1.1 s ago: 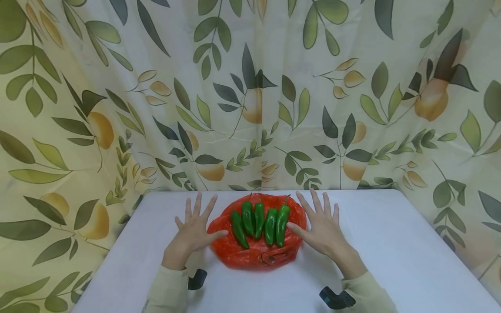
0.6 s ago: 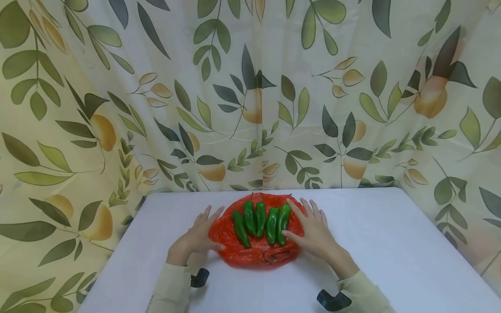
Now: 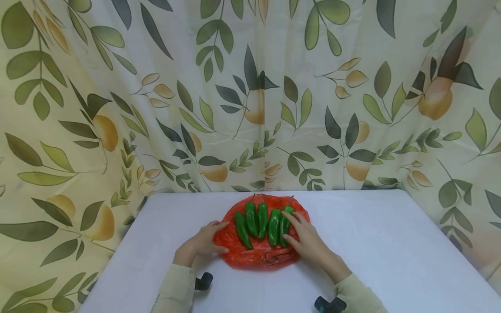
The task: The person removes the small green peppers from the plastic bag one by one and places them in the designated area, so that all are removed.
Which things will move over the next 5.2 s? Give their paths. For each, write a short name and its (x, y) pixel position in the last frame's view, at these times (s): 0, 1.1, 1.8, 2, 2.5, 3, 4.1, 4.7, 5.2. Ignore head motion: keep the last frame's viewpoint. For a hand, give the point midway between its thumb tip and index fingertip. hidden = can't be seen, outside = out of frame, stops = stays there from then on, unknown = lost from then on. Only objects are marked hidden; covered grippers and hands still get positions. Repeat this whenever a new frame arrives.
small green pepper: (286, 225) (288, 225) (303, 213) (311, 210) (323, 213) (322, 220) (320, 226) stops
right hand: (291, 224) (292, 223) (306, 210) (313, 207) (323, 209) (323, 216) (322, 220) (326, 213) (307, 211)

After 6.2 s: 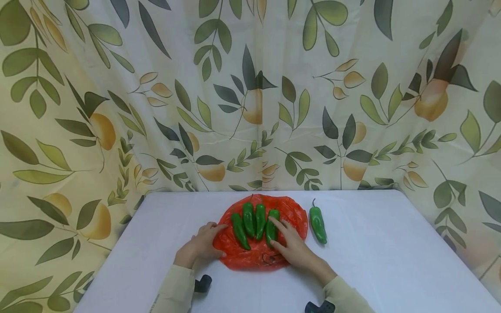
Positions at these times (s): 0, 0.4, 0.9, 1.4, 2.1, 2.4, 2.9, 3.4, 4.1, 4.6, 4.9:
small green pepper: (272, 227) (273, 228) (279, 230) (283, 229) (290, 223) (299, 218) (320, 208) (328, 208) (333, 211) (335, 216) (334, 220)
right hand: (278, 229) (278, 234) (282, 236) (287, 231) (296, 226) (303, 223) (322, 214) (331, 212) (335, 213) (337, 216) (337, 220)

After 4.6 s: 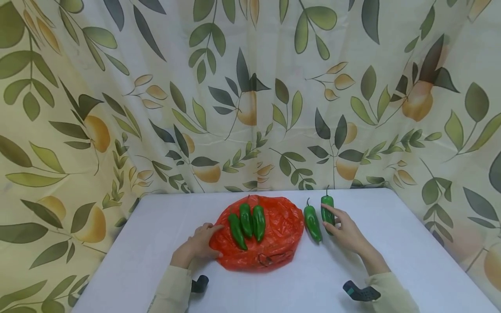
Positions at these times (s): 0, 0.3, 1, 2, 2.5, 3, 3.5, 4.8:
right hand: (331, 214) (331, 218) (329, 221) (330, 220) (335, 215) (325, 210) (308, 217) (266, 225)

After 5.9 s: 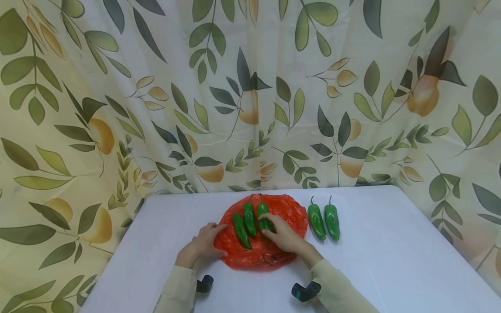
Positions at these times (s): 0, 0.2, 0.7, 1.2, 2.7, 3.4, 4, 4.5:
small green pepper: (265, 219) (267, 221) (279, 226) (298, 219) (327, 212) (339, 210) (345, 214) (348, 222)
right hand: (269, 224) (271, 225) (283, 226) (303, 219) (331, 206) (346, 204) (352, 208) (355, 215)

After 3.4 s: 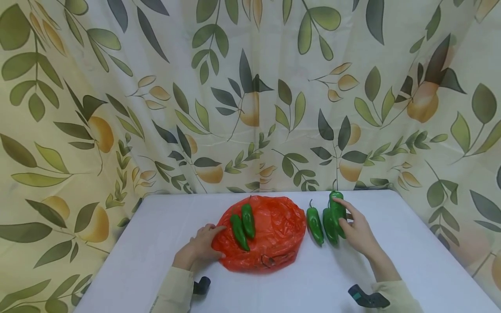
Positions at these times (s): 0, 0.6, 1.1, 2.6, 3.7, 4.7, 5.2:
small green pepper: (338, 214) (344, 217) (347, 226) stops
right hand: (345, 208) (351, 212) (354, 219) (356, 219) (358, 219) (357, 217) (353, 211)

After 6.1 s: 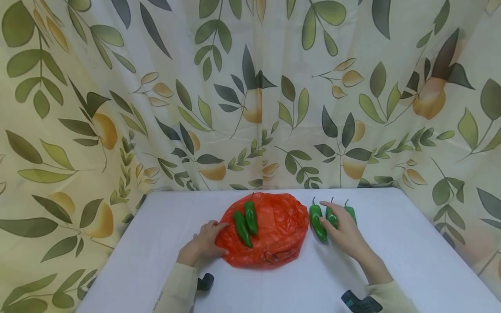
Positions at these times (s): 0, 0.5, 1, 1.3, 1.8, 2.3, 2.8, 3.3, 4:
small green pepper: (251, 217) (251, 217) (251, 217) (251, 217) (250, 216) (249, 215) (251, 215) (252, 215) (265, 211)
right hand: (328, 210) (308, 216) (279, 217) (265, 218) (257, 217) (253, 220) (254, 219) (256, 221) (269, 214)

